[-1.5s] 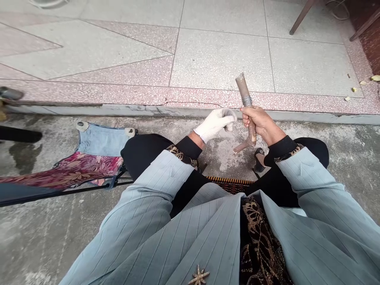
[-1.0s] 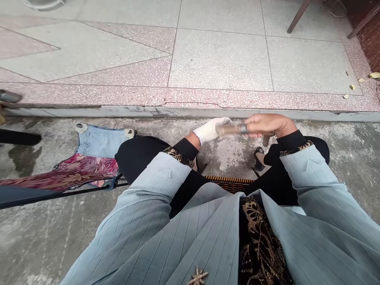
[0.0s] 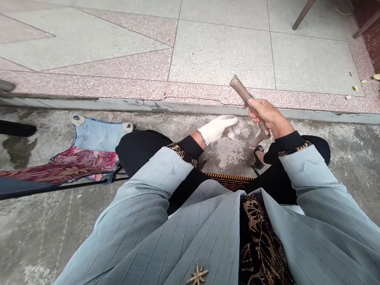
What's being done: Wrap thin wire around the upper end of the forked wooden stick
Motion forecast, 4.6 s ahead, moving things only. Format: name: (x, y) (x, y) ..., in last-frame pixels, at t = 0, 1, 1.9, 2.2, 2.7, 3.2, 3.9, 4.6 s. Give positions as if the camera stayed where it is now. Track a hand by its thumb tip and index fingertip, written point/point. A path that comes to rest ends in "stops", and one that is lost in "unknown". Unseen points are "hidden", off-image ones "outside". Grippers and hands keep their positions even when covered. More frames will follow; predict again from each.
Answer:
forked wooden stick: (252, 106) (250, 114) (248, 117) (245, 119) (252, 114) (248, 105) (251, 92) (253, 90)
coil of thin wire: (233, 126) (236, 123) (238, 124) (237, 124) (241, 134) (234, 124) (232, 107) (223, 104)
left hand: (241, 118)/(241, 125) (242, 126)/(240, 128) (240, 126)/(241, 127) (243, 128)/(237, 129) (239, 133)/(237, 134) (243, 121)/(243, 125) (237, 105)/(240, 110) (228, 104)/(229, 110)
right hand: (243, 98)/(245, 107) (244, 95)/(242, 112) (242, 97)/(241, 113) (240, 99)/(240, 113) (254, 93)/(250, 107) (246, 90)/(243, 105) (252, 70)/(244, 89) (250, 90)/(244, 96)

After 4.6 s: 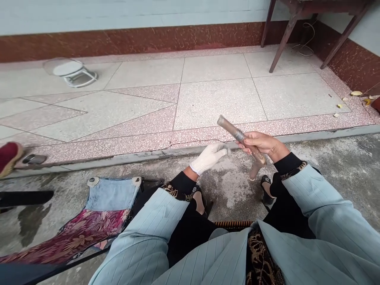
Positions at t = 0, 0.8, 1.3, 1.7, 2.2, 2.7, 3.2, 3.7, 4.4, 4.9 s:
forked wooden stick: (246, 142) (241, 145) (243, 142) (250, 161) (250, 156) (248, 146) (248, 141) (253, 165) (250, 151) (252, 151)
coil of thin wire: (224, 151) (231, 154) (235, 155) (233, 159) (236, 161) (236, 160) (237, 163) (237, 161) (237, 163) (241, 169)
left hand: (228, 152)/(229, 155) (236, 155)/(236, 160) (240, 152)/(240, 158) (239, 163)/(238, 166) (240, 163)/(239, 167) (242, 161)/(242, 165) (244, 162)/(242, 167) (240, 161)/(240, 163) (245, 162)/(242, 164) (247, 170)/(245, 172)
right hand: (243, 145)/(240, 146) (240, 152)/(245, 147) (239, 144)/(241, 145) (247, 165)/(254, 167) (248, 159)/(257, 159) (242, 149)/(250, 155) (244, 143)/(250, 147) (248, 169)/(255, 170) (245, 153)/(254, 158) (250, 153)/(256, 156)

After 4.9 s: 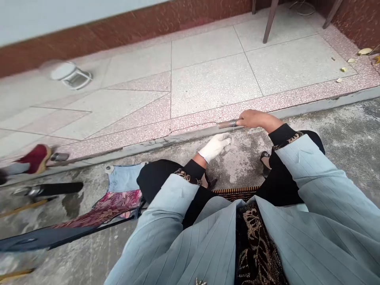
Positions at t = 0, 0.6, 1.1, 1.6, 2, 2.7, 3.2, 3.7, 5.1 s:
forked wooden stick: (239, 123) (247, 130) (245, 139) (239, 113) (242, 118) (244, 115) (250, 140) (245, 110) (249, 127)
coil of thin wire: (228, 140) (233, 145) (229, 139) (225, 128) (230, 131) (232, 133) (231, 134) (232, 129) (236, 134)
left hand: (234, 140)/(233, 143) (242, 145)/(239, 148) (234, 137)/(234, 141) (230, 125)/(231, 130) (235, 131)/(235, 135) (237, 133)/(237, 137) (235, 138)/(235, 140) (236, 129)/(238, 134) (242, 134)/(242, 137)
right hand: (237, 125)/(244, 127) (244, 134)/(253, 137) (244, 140)/(252, 140) (230, 110)/(237, 115) (237, 118)/(247, 125) (237, 115)/(248, 120) (244, 144)/(258, 141) (238, 110)/(248, 117) (245, 130)/(255, 133)

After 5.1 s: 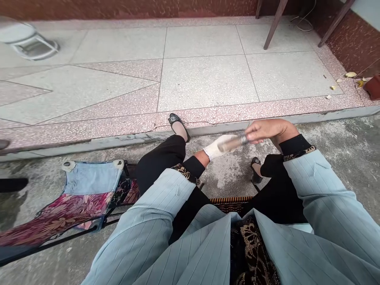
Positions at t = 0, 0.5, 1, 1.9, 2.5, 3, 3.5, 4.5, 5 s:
forked wooden stick: (250, 137) (250, 128) (249, 132) (248, 135) (250, 129) (253, 143) (251, 120) (251, 125) (248, 136)
left hand: (239, 142)/(239, 145) (239, 141)/(239, 145) (236, 141)/(237, 142) (241, 142)/(241, 144) (240, 142)/(239, 145) (233, 136)/(236, 138) (239, 139)/(240, 143) (242, 141)/(242, 146) (234, 136)/(235, 139)
right hand: (246, 140)/(255, 143) (245, 130)/(253, 132) (245, 136)/(255, 141) (244, 137)/(252, 142) (245, 130)/(254, 131) (251, 146)/(261, 148) (244, 122)/(253, 128) (246, 127)/(252, 130) (243, 138)/(254, 142)

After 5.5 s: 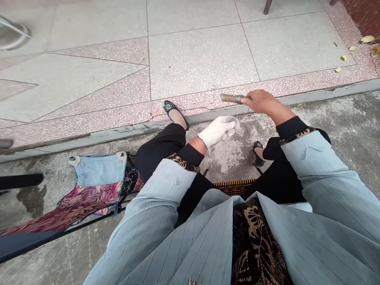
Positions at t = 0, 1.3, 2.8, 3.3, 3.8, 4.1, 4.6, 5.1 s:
forked wooden stick: (246, 101) (233, 128) (230, 114) (227, 98) (224, 120) (223, 112) (229, 128) (228, 120)
coil of thin wire: (235, 124) (218, 119) (212, 113) (210, 123) (199, 117) (209, 126) (206, 120) (208, 119)
left hand: (240, 123)/(238, 128) (223, 120)/(223, 122) (215, 114)/(216, 119) (214, 122)/(214, 127) (202, 117)/(205, 121) (214, 127)/(213, 131) (208, 122)/(210, 126) (213, 122)/(213, 124)
right hand: (237, 101)/(247, 107) (224, 132)/(236, 132) (220, 112)/(231, 112) (219, 94)/(225, 104) (215, 121)/(225, 124) (213, 106)/(219, 116) (222, 131)/(234, 132) (222, 121)/(230, 127)

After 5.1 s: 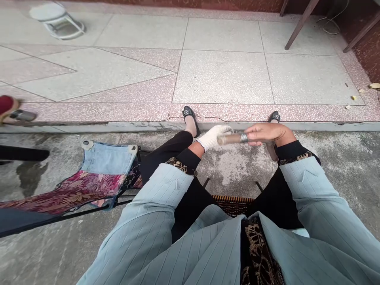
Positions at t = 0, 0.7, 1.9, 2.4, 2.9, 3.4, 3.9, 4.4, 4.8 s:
forked wooden stick: (251, 137) (247, 122) (251, 134) (254, 118) (250, 144) (252, 123) (247, 147) (252, 121) (249, 145)
coil of thin wire: (228, 131) (232, 137) (227, 127) (231, 131) (228, 130) (235, 139) (231, 135) (233, 135) (227, 127)
left hand: (232, 135)/(232, 137) (236, 138)/(235, 142) (229, 128)/(230, 130) (236, 131)/(235, 136) (230, 131)/(231, 134) (242, 139)/(239, 144) (233, 136)/(233, 138) (238, 136)/(236, 139) (228, 130)/(229, 133)
right hand: (247, 137)/(250, 144) (241, 117)/(246, 125) (248, 136)/(254, 142) (247, 115)/(254, 123) (247, 146)/(256, 148) (243, 122)/(251, 128) (244, 150)/(253, 151) (247, 116)/(250, 124) (245, 148)/(255, 149)

